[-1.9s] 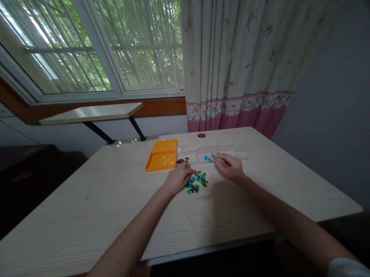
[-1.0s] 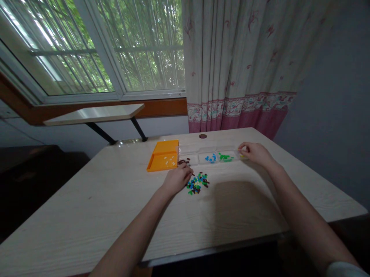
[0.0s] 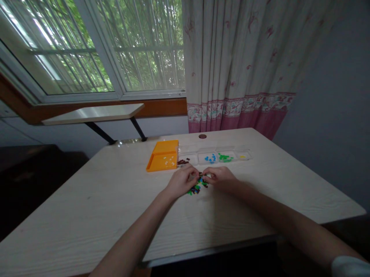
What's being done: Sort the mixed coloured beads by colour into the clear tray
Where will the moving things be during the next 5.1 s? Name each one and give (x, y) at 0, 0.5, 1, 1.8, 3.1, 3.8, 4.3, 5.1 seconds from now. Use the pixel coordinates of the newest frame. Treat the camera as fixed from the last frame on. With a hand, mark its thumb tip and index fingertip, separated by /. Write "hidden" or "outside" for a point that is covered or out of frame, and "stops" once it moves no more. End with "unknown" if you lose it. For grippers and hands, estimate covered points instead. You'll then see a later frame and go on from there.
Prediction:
dark brown bead: (201, 174) (202, 172) (201, 170) (188, 159) hidden hidden hidden hidden
dark brown bead: hidden hidden hidden hidden (203, 174) (203, 175) (188, 159) (190, 160)
left hand: (198, 177)/(198, 177) (200, 174)/(201, 173) (198, 170)/(198, 170) (185, 162)/(186, 160) (201, 177)/(202, 175) (201, 177)/(203, 175) (188, 163)/(188, 160) (190, 164)/(190, 161)

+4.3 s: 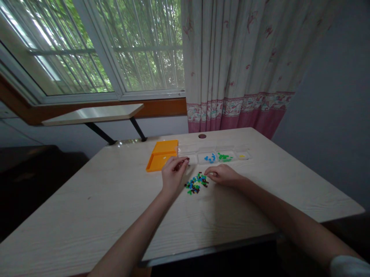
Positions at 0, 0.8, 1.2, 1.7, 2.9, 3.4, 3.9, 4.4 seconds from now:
left hand: (188, 163)/(188, 159) (190, 164)/(190, 160) (189, 163)/(190, 161) (184, 161)/(183, 157) (200, 174)/(200, 174) (197, 172)/(200, 171) (191, 175)/(196, 173) (192, 174)/(194, 173)
right hand: (209, 175)/(205, 174) (209, 178)/(207, 178) (209, 178)/(207, 178) (207, 175)/(207, 175) (204, 175)/(204, 173) (206, 172)/(206, 171) (212, 166)/(211, 164) (214, 164)/(212, 162)

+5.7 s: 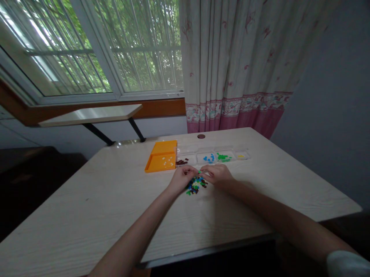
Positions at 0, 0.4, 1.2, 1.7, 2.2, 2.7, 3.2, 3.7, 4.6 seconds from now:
green bead: (199, 172) (202, 167) (209, 163) (215, 156) (221, 153) hidden hidden hidden hidden
dark brown bead: hidden hidden hidden hidden hidden (200, 174) (201, 172) (200, 171) (190, 161)
left hand: (197, 172)/(198, 173) (196, 172)/(199, 172) (191, 174)/(193, 173) (192, 174)/(191, 173) (192, 174)/(191, 174) (198, 175)/(199, 176) (199, 175)/(200, 173) (199, 173)/(200, 173) (189, 164)/(190, 163)
right hand: (201, 175)/(201, 171) (204, 170)/(205, 167) (210, 166)/(210, 163) (216, 159)/(215, 156) (223, 155)/(222, 152) (203, 176)/(201, 174) (203, 174)/(202, 173) (204, 173)/(203, 171) (207, 177)/(208, 176)

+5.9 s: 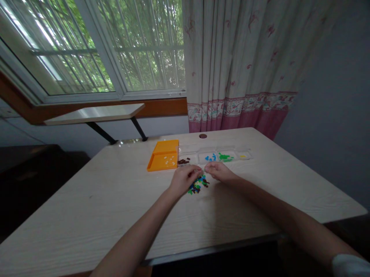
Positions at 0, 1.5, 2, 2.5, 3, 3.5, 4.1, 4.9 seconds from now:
green bead: hidden hidden (202, 172) (214, 160) (214, 160) (215, 159) (225, 152) hidden
right hand: (204, 169)/(206, 171) (205, 174)/(203, 172) (205, 174)/(203, 172) (216, 161)/(214, 160) (215, 162)/(214, 160) (217, 161)/(215, 159) (226, 154)/(225, 152) (204, 176)/(200, 172)

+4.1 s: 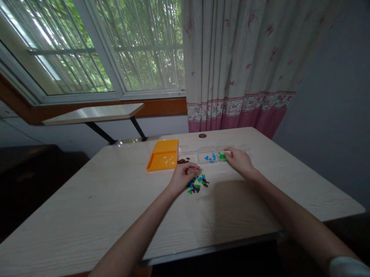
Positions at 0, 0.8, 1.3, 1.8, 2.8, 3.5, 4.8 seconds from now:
dark brown bead: hidden (200, 171) (202, 171) (202, 171) (192, 161) (179, 157) hidden
left hand: (199, 171)/(199, 170) (202, 175)/(200, 169) (202, 174)/(201, 171) (200, 173)/(202, 171) (191, 164)/(192, 161) (180, 159)/(180, 156) (200, 172)/(201, 171)
right hand: (225, 154)/(224, 151) (203, 176)/(200, 172) (204, 172)/(203, 171) (204, 173)/(203, 171) (206, 176)/(205, 175) (205, 175)/(205, 174) (203, 173)/(203, 172)

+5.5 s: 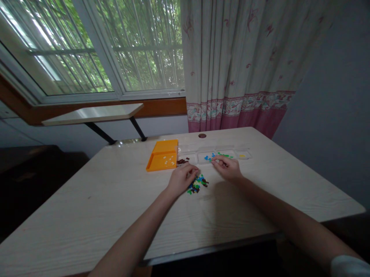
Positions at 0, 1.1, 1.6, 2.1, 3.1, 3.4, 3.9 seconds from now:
green bead: (212, 160) (226, 154) hidden hidden hidden hidden hidden
left hand: (197, 172)/(198, 171) (190, 172)/(192, 173) (185, 190)/(184, 185) (195, 194)/(187, 189) (201, 185)/(195, 185) (202, 180)/(201, 178) (200, 176)/(200, 173)
right hand: (213, 163)/(211, 161) (227, 154)/(226, 153) (209, 187)/(206, 180) (205, 186)/(202, 183) (204, 180)/(204, 181) (202, 175)/(203, 177) (204, 173)/(203, 174)

